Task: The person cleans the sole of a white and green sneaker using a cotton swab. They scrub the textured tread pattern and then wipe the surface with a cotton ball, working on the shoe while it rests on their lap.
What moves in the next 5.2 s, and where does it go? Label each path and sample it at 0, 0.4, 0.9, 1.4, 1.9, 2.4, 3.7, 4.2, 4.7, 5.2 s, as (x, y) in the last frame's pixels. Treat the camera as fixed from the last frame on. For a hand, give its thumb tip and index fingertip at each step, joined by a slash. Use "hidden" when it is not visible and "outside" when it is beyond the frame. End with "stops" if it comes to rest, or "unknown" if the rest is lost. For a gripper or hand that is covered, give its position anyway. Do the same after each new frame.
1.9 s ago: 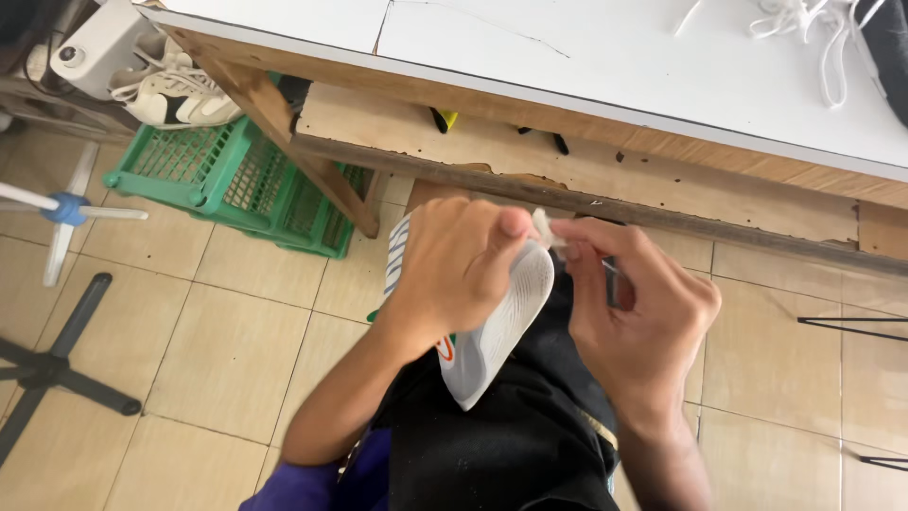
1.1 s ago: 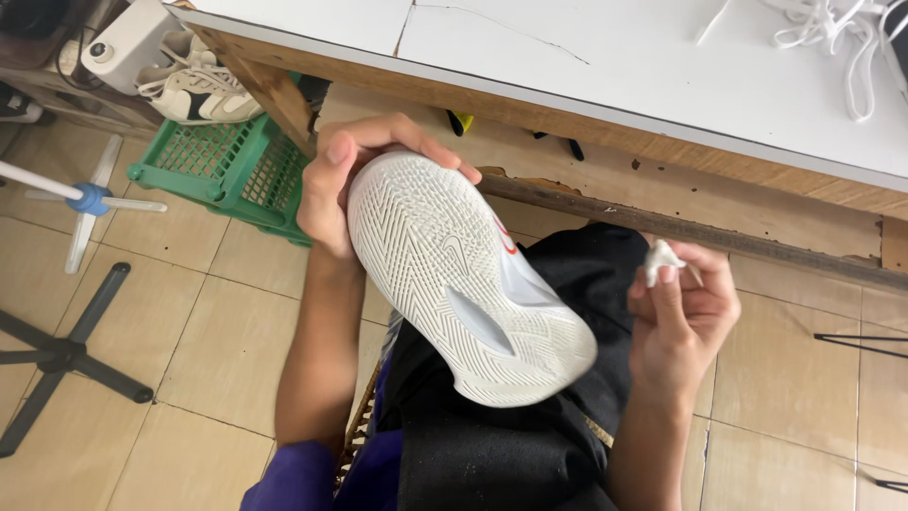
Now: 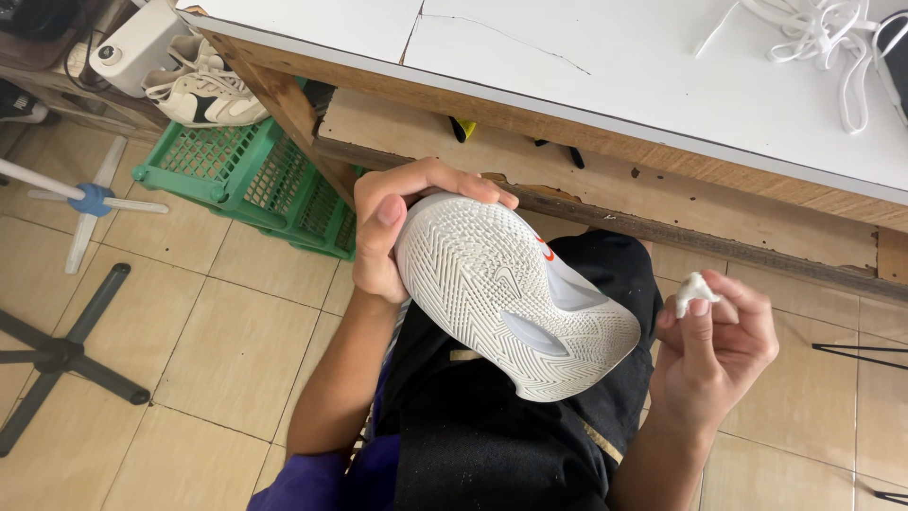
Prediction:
white and green sneaker: (511, 295) (511, 287) (536, 160) (571, 54) outside outside outside outside outside outside
white cotton wad: (694, 292) (711, 300) (792, 237) (706, 64) (689, 77) (683, 39) outside stops
thin metal pick: hidden hidden hidden hidden hidden hidden outside outside (760, 16) (739, 17)
left hand: (398, 201)/(486, 202) (341, 177)/(447, 182) (262, 80)/(372, 30) outside (497, 2)/outside outside outside outside outside outside
right hand: (695, 297)/(704, 284) (711, 305)/(720, 290) (796, 239)/(812, 234) (714, 51)/(716, 41) (718, 64)/(714, 42) (745, 18)/(708, 8) outside outside (701, 37)/(764, 8) (677, 53)/(711, 3)

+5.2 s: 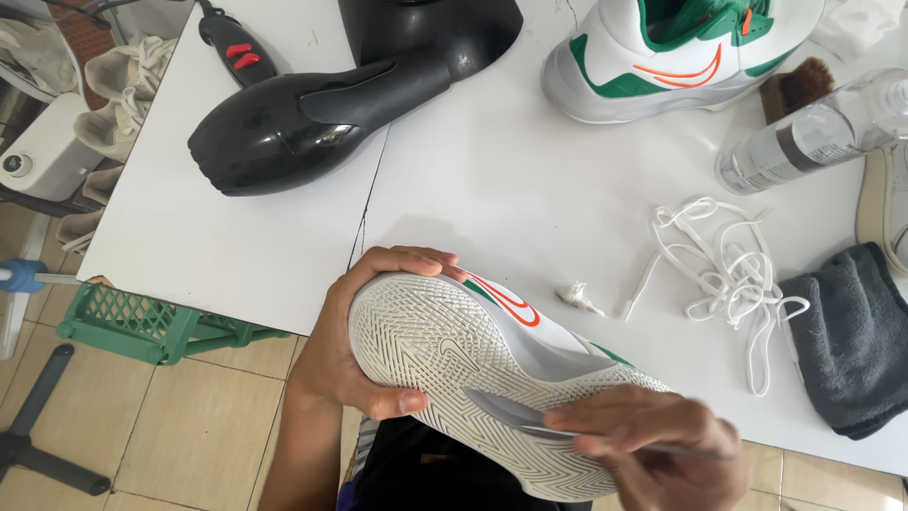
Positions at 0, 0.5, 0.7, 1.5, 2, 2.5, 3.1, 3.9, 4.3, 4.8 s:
white and green sneaker: (497, 386) (497, 387) (496, 386) (514, 390) (502, 391) (506, 391) (517, 395) (520, 398) (527, 395) (530, 394)
white cotton wad: (576, 297) (576, 297) (576, 297) (572, 373) (569, 429) (569, 438) (564, 481) (672, 422) outside outside
thin metal pick: (638, 443) (654, 430) (649, 442) (618, 274) (653, 463) (612, 465) outside (698, 439) outside outside
right hand: (587, 430)/(610, 445) (605, 414)/(657, 432) (594, 424)/(616, 440) (591, 297)/(606, 286) (627, 429)/(578, 419) (590, 439)/(574, 429) (581, 473)/(559, 475) (665, 409)/(670, 409) outside outside

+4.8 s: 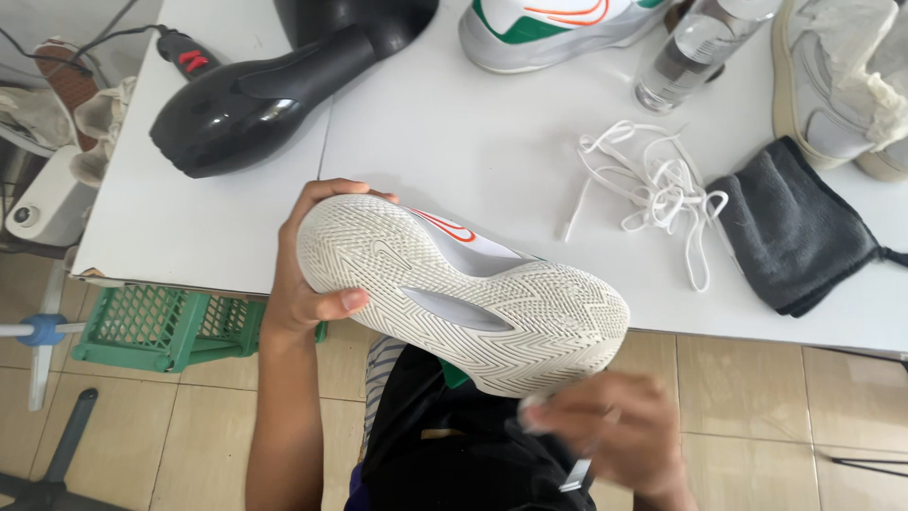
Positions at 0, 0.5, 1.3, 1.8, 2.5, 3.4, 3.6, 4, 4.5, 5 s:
white and green sneaker: (461, 295) (464, 296) (463, 298) (466, 296) (500, 301) (581, 115) (576, 117) (546, 105) (550, 106) (534, 104)
white cotton wad: (531, 413) (576, 408) (626, 346) (609, 376) (733, 359) outside outside outside (749, 84) (571, 222)
thin metal pick: (582, 466) (625, 468) (639, 413) (646, 386) (782, 378) outside outside (862, 56) (858, 149) (642, 248)
left hand: (366, 293)/(364, 188) (366, 293)/(362, 189) (366, 293)/(361, 187) (371, 288)/(363, 183) (332, 348)/(278, 227) (552, 310)/(469, 132) (554, 312)/(458, 129) (545, 305)/(437, 132) stops
right hand: (534, 422)/(528, 418) (599, 418)/(581, 420) (626, 355)/(628, 352) (617, 376)/(613, 369) (754, 358)/(743, 369) outside outside outside (779, 69)/(762, 61) (572, 226)/(573, 223)

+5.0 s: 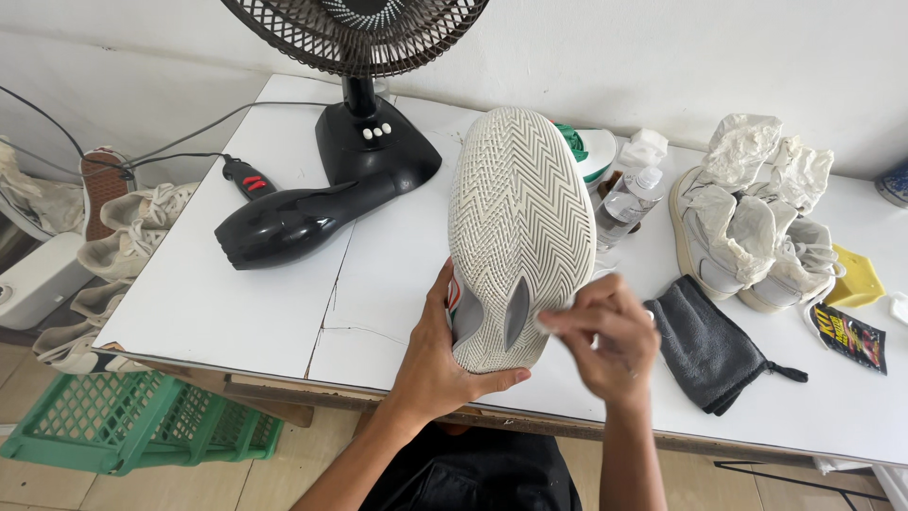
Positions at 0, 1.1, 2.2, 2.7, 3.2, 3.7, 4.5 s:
white and green sneaker: (519, 238) (542, 294) (520, 310) (527, 300) (539, 303) (536, 298) (533, 317)
white cotton wad: (545, 321) (619, 288) (588, 246) (604, 248) (609, 263) (598, 251) (605, 239)
thin metal pick: (596, 342) (709, 347) (630, 349) (730, 362) (671, 308) (604, 265) hidden
left hand: (529, 380)/(448, 254) (589, 235)/(609, 198) (582, 279)/(586, 248) (591, 269)/(584, 250) (591, 248)/(613, 240) (576, 244)/(603, 229) (609, 256)/(603, 227)
right hand: (546, 324)/(546, 322) (638, 291)/(632, 267) (574, 256)/(596, 259) (740, 358)/(683, 339) (681, 305)/(673, 293) (607, 280)/(625, 277) (581, 255)/(599, 255)

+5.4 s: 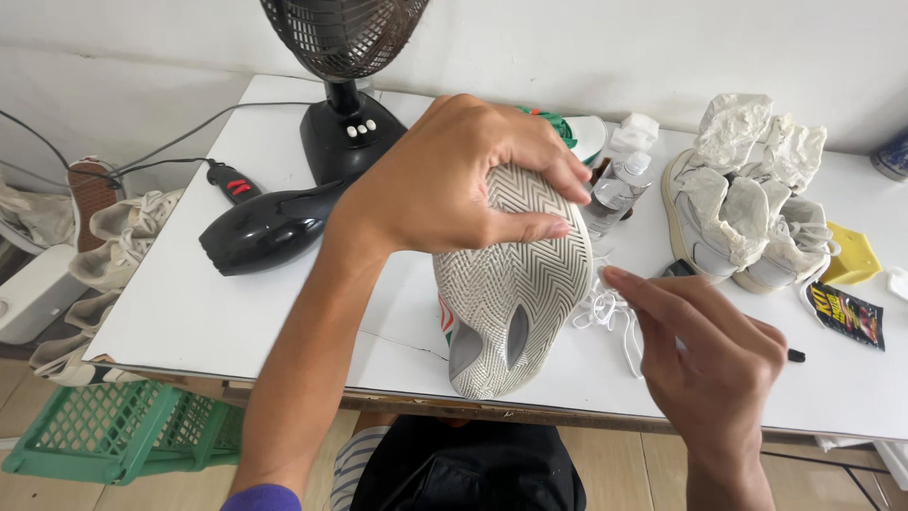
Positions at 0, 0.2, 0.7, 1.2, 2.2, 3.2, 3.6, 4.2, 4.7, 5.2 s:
white and green sneaker: (511, 284) (511, 281) (525, 281) (540, 293) (546, 332) (547, 323) (554, 323) (546, 330) (548, 329) (551, 347)
white cotton wad: (602, 275) (599, 281) (599, 295) (618, 283) hidden (596, 306) (623, 301) (629, 292) (623, 304) (642, 301)
thin metal pick: hidden hidden hidden (624, 281) hidden hidden (667, 325) (677, 333) (686, 340) hidden
left hand: (568, 233)/(580, 204) (568, 234)/(578, 204) (584, 233)/(597, 214) (609, 238)/(615, 237) (639, 281)/(638, 282) (622, 235)/(599, 241) (629, 251)/(623, 254) (626, 247)/(616, 249) (624, 252)/(607, 254) (625, 259)/(597, 275)
right hand: (631, 280)/(615, 275) (638, 283)/(612, 282) (646, 307)/(616, 304) (665, 300)/(631, 295) (685, 314)/(634, 292) (666, 328)/(602, 312) (667, 297)/(642, 302) (688, 286)/(638, 298) (660, 301)/(644, 302) (708, 307)/(674, 294)

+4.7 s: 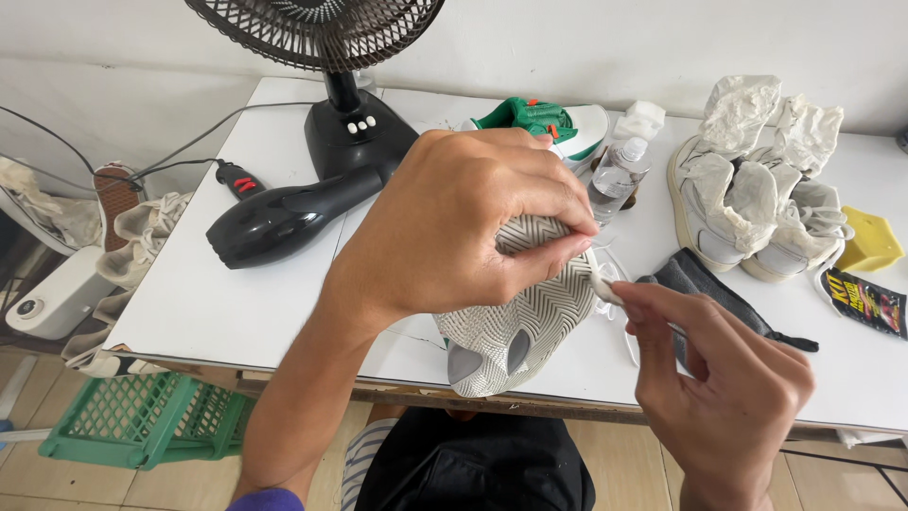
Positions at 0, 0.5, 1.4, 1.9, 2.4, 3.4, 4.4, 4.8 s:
white and green sneaker: (518, 312) (526, 331) (526, 316) (498, 285) (507, 297) (513, 308) (539, 335) (537, 328)
white cotton wad: (604, 290) (627, 286) (596, 275) (592, 282) (576, 296) (603, 292) (643, 311) (620, 304)
thin metal pick: (667, 324) hidden hidden hidden hidden hidden hidden (624, 298)
left hand: (591, 233)/(576, 236) (599, 242)/(570, 259) (598, 232)/(590, 235) (558, 211)/(547, 215) (566, 226)/(558, 222) (589, 243)/(569, 245) (626, 275)/(609, 273) (621, 267)/(605, 268)
right hand: (641, 286)/(624, 287) (693, 291)/(659, 279) (634, 282)/(611, 280) (622, 283)/(612, 282) (608, 300)/(595, 295) (650, 292)/(630, 290) (684, 311)/(669, 310) (670, 304)/(634, 307)

